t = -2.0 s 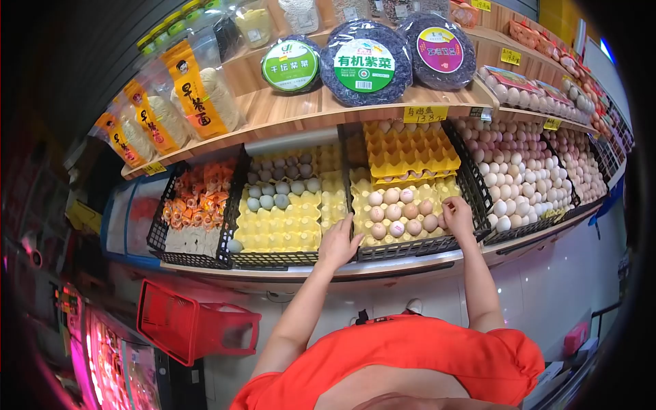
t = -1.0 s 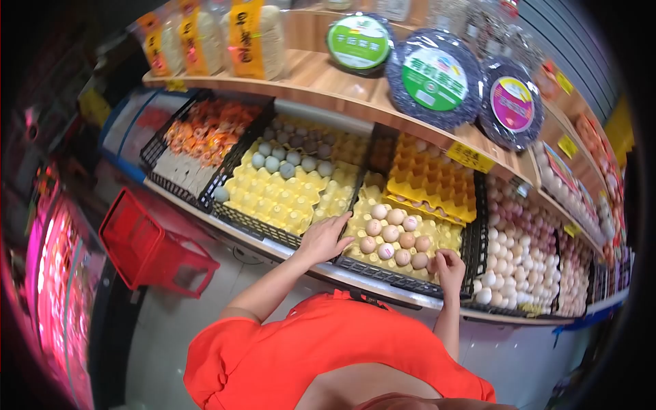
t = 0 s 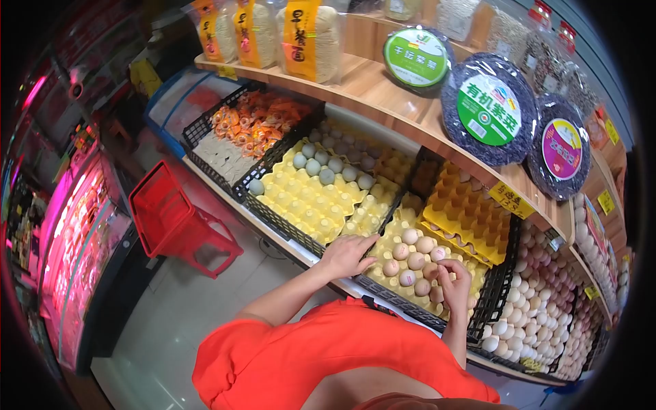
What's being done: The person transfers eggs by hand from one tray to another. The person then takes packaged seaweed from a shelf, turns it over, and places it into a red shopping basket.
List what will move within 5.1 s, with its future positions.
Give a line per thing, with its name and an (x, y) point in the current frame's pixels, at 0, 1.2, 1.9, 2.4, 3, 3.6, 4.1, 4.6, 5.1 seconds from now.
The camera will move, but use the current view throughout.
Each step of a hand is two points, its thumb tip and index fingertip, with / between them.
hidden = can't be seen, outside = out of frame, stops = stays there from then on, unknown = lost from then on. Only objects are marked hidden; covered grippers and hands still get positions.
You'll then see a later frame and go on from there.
round seaweed pack with green and white label: (489, 110) (481, 111) (486, 105) (457, 124) (205, 257) (164, 246) (149, 216) (154, 205) (166, 221)
left hand: (375, 261)/(377, 236) (454, 114)/(442, 84) (454, 106)/(448, 84) (386, 142)/(386, 115) (184, 278)/(187, 268) (162, 274)/(158, 264) (150, 243)/(145, 236) (149, 225)/(146, 219) (162, 233)/(162, 233)
right hand: (442, 268)/(441, 266) (513, 169)/(520, 150) (516, 171)/(521, 152) (490, 207)/(500, 185) (235, 277)/(231, 260) (183, 246)/(176, 230) (167, 208)/(160, 196) (170, 205)/(167, 196) (175, 215)/(178, 212)

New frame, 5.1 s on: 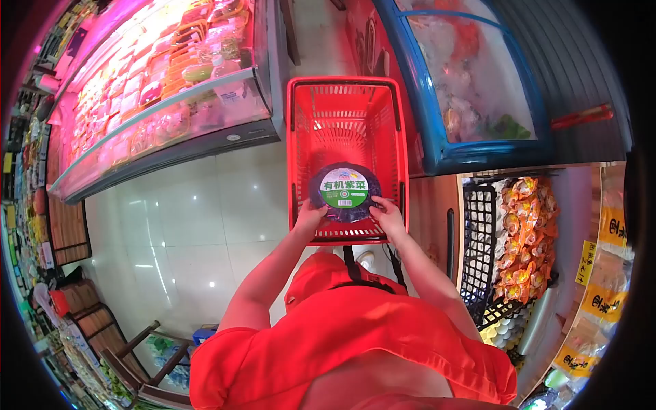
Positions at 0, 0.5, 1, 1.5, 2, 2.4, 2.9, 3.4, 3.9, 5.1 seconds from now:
round seaweed pack with green and white label: (534, 405) (534, 405) (534, 405) (534, 405) (534, 405) (534, 405) (534, 405) (536, 407) outside (394, 284)
left hand: (326, 207)/(321, 198) (331, 201)/(322, 191) (333, 203)/(324, 197) (353, 222)/(345, 206) (454, 345)/(467, 336) (509, 379)/(521, 378) (531, 406)/(544, 392) (534, 398)/(544, 386) (523, 409)/(536, 398) (346, 297)/(335, 276)
right hand: (370, 209)/(372, 199) (365, 201)/(366, 198) (371, 207)/(371, 202) (401, 265)/(396, 255) (458, 365)/(460, 351) (493, 406)/(501, 395) outside outside outside (421, 314)/(429, 295)

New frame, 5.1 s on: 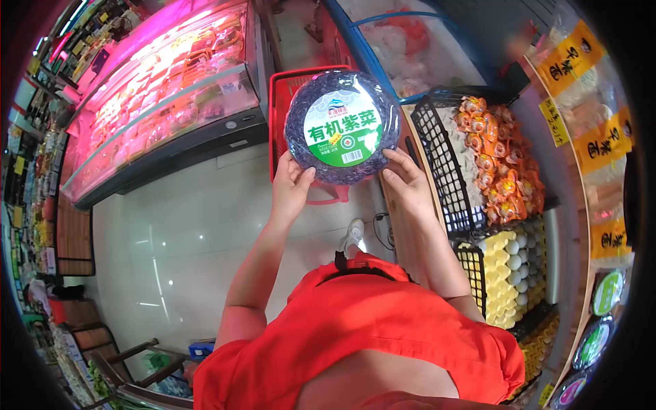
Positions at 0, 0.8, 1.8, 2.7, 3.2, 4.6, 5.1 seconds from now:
round seaweed pack with green and white label: (342, 128) (327, 140) (323, 160) stops
left hand: (311, 170)/(299, 147) (310, 161)/(305, 157) (311, 179)/(306, 177) (408, 194)/(415, 183) (523, 315)/(538, 308) (594, 331)/(596, 315) unknown
right hand: (386, 173)/(386, 152) (350, 152)/(349, 147) (339, 165)/(343, 166) (420, 240)/(415, 229) (498, 379)/(504, 364) unknown

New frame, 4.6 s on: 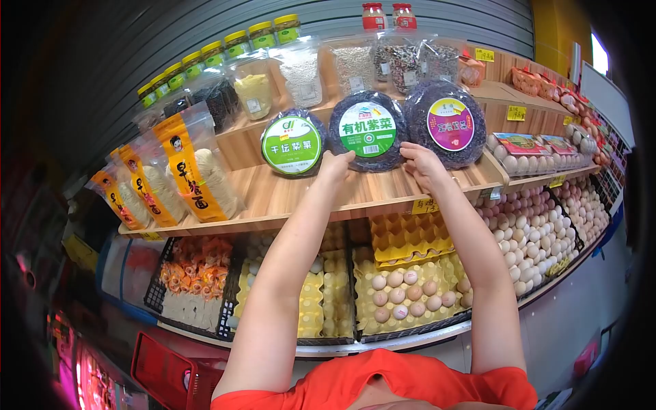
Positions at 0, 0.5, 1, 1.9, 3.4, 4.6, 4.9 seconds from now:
round seaweed pack with green and white label: (368, 131) (364, 122) (225, 236) (120, 356) (189, 378) (186, 383) (186, 383)
left hand: (352, 151)/(341, 150) (352, 154)/(342, 146) (225, 286)/(209, 265) (131, 382)/(124, 376) (190, 389)/(191, 391) (186, 350)/(179, 341) (220, 341)/(212, 325)
right hand: (402, 150)/(400, 143) (404, 148)/(401, 142) (299, 258)/(291, 255) (146, 354)/(144, 354) (198, 376)/(200, 371) (200, 375)/(202, 369) (240, 364)/(241, 353)

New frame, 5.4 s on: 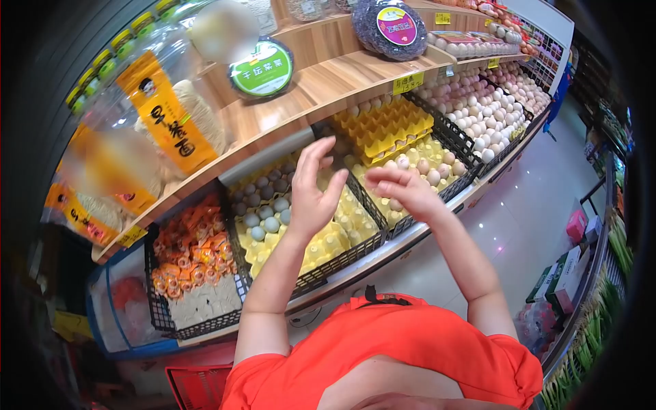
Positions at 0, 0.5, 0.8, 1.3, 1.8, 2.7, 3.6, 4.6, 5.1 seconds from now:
round seaweed pack with purple and yellow label: (392, 28) (392, 28) (392, 28) (393, 29) (384, 25) (193, 409) outside (235, 394) (245, 388)
left hand: (344, 171)/(334, 142) (380, 62)/(362, 54) (387, 47)/(361, 45) (389, 49)/(368, 47) (373, 55)/(348, 43) outside outside (256, 404)/(253, 408) (265, 400)/(262, 404)
right hand: (381, 187)/(370, 174) (440, 66)/(438, 56) (437, 39)/(437, 33) (421, 37)/(419, 30) (424, 53)/(417, 37) (269, 390)/(236, 384) (206, 402)/(190, 399) (243, 383)/(236, 380) (252, 380)/(248, 374)

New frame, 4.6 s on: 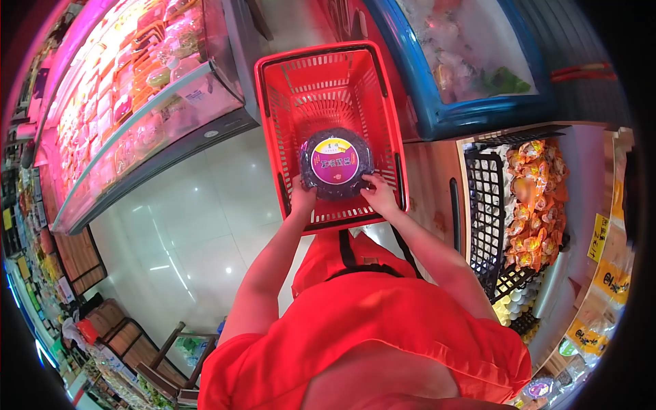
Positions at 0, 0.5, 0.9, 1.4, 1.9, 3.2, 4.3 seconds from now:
round seaweed pack with purple and yellow label: (335, 163) (336, 166) (336, 168) (338, 166) (345, 173) stops
round seaweed pack with purple and yellow label: (539, 388) (539, 388) (539, 388) (539, 388) (539, 388) (539, 388) (538, 402)
left hand: (316, 190)/(305, 176) (318, 193)/(304, 178) (318, 195)/(303, 179) (335, 195)/(316, 176) (419, 273)/(426, 249) (527, 396)/(538, 391) (537, 395)/(545, 389)
right hand: (363, 190)/(364, 175) (357, 190)/(361, 179) (357, 193)/(361, 182) (366, 199)/(371, 183) (408, 273)/(413, 260) outside/(514, 409) (514, 409)/(521, 407)

